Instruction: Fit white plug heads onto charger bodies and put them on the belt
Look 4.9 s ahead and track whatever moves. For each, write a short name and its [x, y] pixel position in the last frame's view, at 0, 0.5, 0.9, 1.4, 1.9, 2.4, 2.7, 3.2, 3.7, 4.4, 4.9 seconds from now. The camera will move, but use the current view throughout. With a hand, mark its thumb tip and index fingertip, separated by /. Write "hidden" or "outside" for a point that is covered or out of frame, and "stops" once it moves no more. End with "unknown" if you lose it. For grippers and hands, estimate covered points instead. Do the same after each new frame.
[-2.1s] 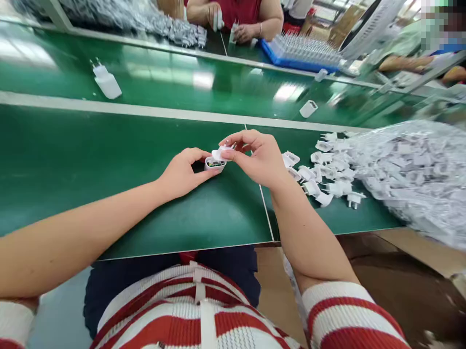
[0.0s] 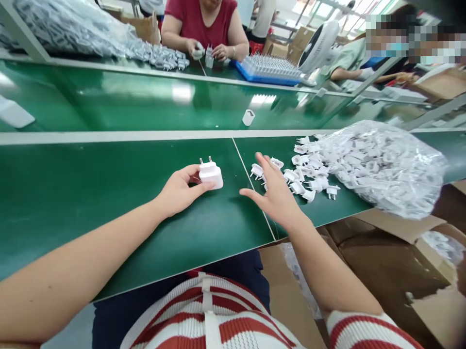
white charger body: [212, 178] [171, 189] [147, 213] [182, 159] [164, 125] [115, 108] stops
white two-pin plug head: [208, 167] [176, 161] [148, 186] [185, 141] [158, 115] [104, 104] stops
white charger body: [248, 117] [248, 117] [248, 117] [248, 117] [248, 117] [248, 117] [204, 109] [203, 182] [201, 183] [200, 183] [199, 176]
white two-pin plug head: hidden [268, 181] [266, 182] [244, 161] [226, 157] [236, 147] [235, 148] [208, 175] [205, 174] [206, 176] [194, 161]
left hand: [218, 182]/[215, 171] [198, 168]/[202, 187] [197, 170]/[187, 207] [180, 145]/[193, 146] [165, 129]/[156, 121] [190, 115]/[166, 93] [199, 121]/[197, 120] [210, 189]/[205, 178] [210, 188]/[202, 182] [210, 188]/[203, 183] [210, 178]/[207, 172]
right hand: [239, 190]/[254, 154] [267, 185]/[266, 172] [265, 186]/[266, 180] [244, 164]/[252, 164] [221, 162]/[221, 157] [240, 139]/[229, 145] [237, 145]/[231, 151] [211, 175]/[205, 172] [206, 175]/[199, 172] [208, 175]/[199, 175] [203, 190]/[205, 152]

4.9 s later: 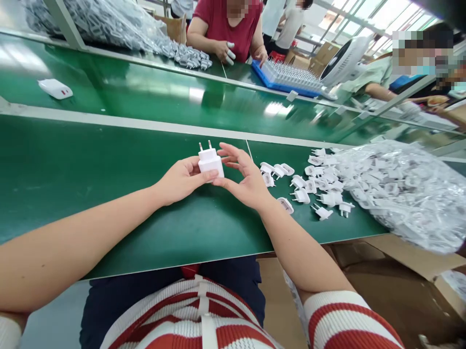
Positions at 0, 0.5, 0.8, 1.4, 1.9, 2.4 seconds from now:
white charger body: [211, 168] [215, 176] [216, 177] [226, 172] [222, 178] [216, 175]
white two-pin plug head: [208, 154] [213, 158] [216, 157] [226, 177] [236, 197] [229, 164]
left hand: [222, 172]/[218, 167] [230, 183]/[222, 181] [228, 182]/[224, 178] [216, 180]/[235, 160] [220, 201]/[245, 163] [223, 179]/[221, 171]
right hand: [212, 183]/[219, 146] [213, 189]/[219, 159] [215, 186]/[221, 164] [227, 183]/[247, 161] [236, 186]/[246, 170] [226, 182]/[229, 164]

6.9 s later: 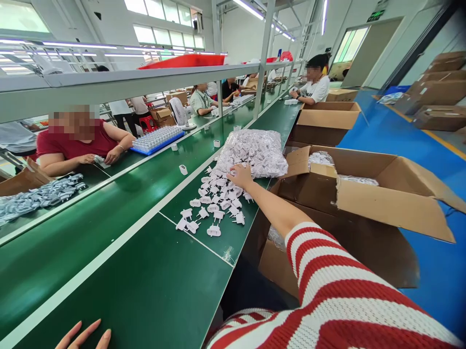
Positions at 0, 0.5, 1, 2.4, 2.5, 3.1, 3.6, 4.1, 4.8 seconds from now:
white charger body: [183, 170] [183, 170] [183, 170] [183, 170] [183, 170] [135, 223] [115, 325] [125, 322] [135, 316]
white two-pin plug head: hidden hidden hidden [134, 234] [141, 227] [134, 232] outside [108, 342] [130, 312]
right hand: [227, 174]/[230, 172] [241, 179]/[242, 169] [232, 195]/[237, 185] [148, 231]/[155, 235] [152, 216]/[155, 228] [158, 221]/[145, 224] [135, 260]/[131, 269] [129, 289]/[139, 271] [136, 290]/[139, 285]

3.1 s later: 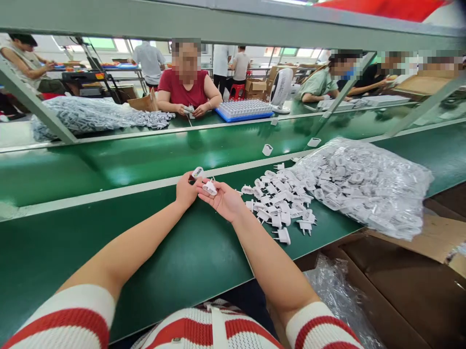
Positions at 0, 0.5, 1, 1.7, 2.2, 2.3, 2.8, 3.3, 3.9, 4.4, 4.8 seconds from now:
white charger body: [197, 174] [156, 240] [160, 242] [167, 243] [165, 242] [165, 241] [161, 242] [142, 198] [138, 181] stops
white two-pin plug head: [210, 187] [144, 257] [151, 250] [166, 237] [164, 238] [164, 236] [159, 241] [136, 197] [133, 176] stops
white charger body: [267, 149] [267, 149] [267, 149] [267, 149] [267, 149] [267, 149] [267, 149] [267, 149] [267, 149] [189, 174] [178, 226]
white two-pin plug head: hidden hidden hidden hidden hidden hidden hidden [230, 211] [211, 193] [211, 192] [199, 197]
left hand: [199, 178]/[198, 174] [174, 229]/[173, 221] [178, 231]/[177, 220] [181, 233]/[176, 225] [179, 232]/[176, 225] [180, 232]/[177, 225] [181, 232]/[177, 218] [151, 181]/[145, 176] [207, 163]/[193, 153] [198, 176]/[192, 168] [186, 234]/[178, 215]
right hand: [212, 184]/[203, 179] [184, 203]/[179, 206] [172, 220]/[182, 211] [174, 223]/[177, 222] [175, 223]/[172, 221] [174, 223]/[172, 221] [174, 223]/[171, 220] [235, 220]/[228, 206] [204, 192]/[207, 195] [195, 195]/[203, 193] [195, 203]/[197, 193]

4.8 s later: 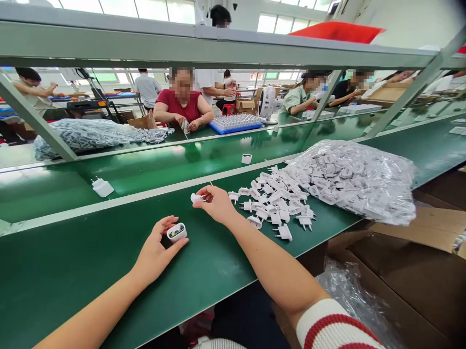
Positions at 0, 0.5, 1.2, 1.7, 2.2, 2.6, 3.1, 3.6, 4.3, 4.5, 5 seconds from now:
white charger body: [177, 233] [172, 233] [168, 236] [167, 237] [165, 240] [164, 240] [164, 239] [161, 241] [158, 239] [158, 236] [171, 233]
white two-pin plug head: [197, 199] [168, 217] [133, 235] [132, 242] [135, 249] [140, 248] [138, 245] [141, 246] [145, 239] [148, 233] [171, 227]
left hand: [185, 236]/[177, 219] [184, 237]/[182, 229] [183, 238]/[182, 228] [183, 239]/[182, 229] [183, 239]/[181, 232] [183, 238]/[181, 231] [182, 238]/[181, 235] [182, 238]/[180, 235] [181, 237]/[181, 227] [181, 235]/[178, 220] [183, 235]/[180, 226]
right hand: [194, 205]/[195, 196] [185, 213]/[188, 206] [178, 212]/[180, 206] [173, 225]/[178, 209] [173, 230]/[169, 224] [177, 228]/[170, 227] [178, 224]/[170, 226] [178, 227]/[170, 229] [180, 227]/[168, 228] [177, 228]/[170, 207] [226, 202]/[224, 195]

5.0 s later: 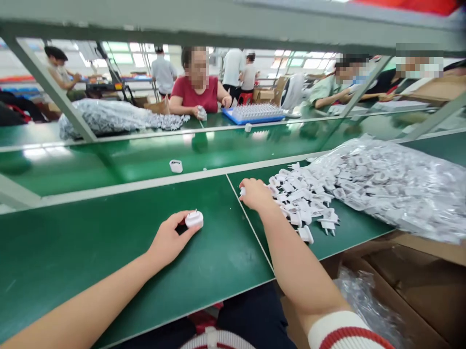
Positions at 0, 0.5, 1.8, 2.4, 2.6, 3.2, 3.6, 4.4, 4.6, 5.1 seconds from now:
white charger body: [194, 222] [146, 165] [101, 194] [101, 194] [101, 194] [101, 194] [101, 194] hidden hidden hidden
white two-pin plug head: [194, 215] [138, 161] [96, 182] [96, 182] [96, 182] [96, 182] hidden hidden hidden hidden
white charger body: [175, 166] [175, 166] [175, 166] [191, 226] [191, 227] [189, 224] [191, 224] [195, 220] stops
white two-pin plug head: [242, 193] [225, 192] [203, 204] [196, 219] [197, 219] [197, 218] [194, 221] [197, 216] stops
left hand: [200, 224]/[196, 215] [150, 167]/[139, 170] [202, 234]/[193, 211] [199, 231]/[196, 224] [199, 231]/[195, 224] [199, 230]/[193, 226] [197, 227]/[192, 226] [199, 228]/[192, 219] [193, 227]/[190, 215] [190, 229]/[194, 221]
right hand: [243, 196]/[241, 188] [216, 197]/[222, 193] [201, 206]/[204, 203] [194, 221]/[193, 219] [196, 219]/[194, 219] [196, 219]/[196, 224] [196, 223]/[186, 225] [187, 231]/[189, 218] [187, 232]/[188, 219] [194, 238]/[193, 218]

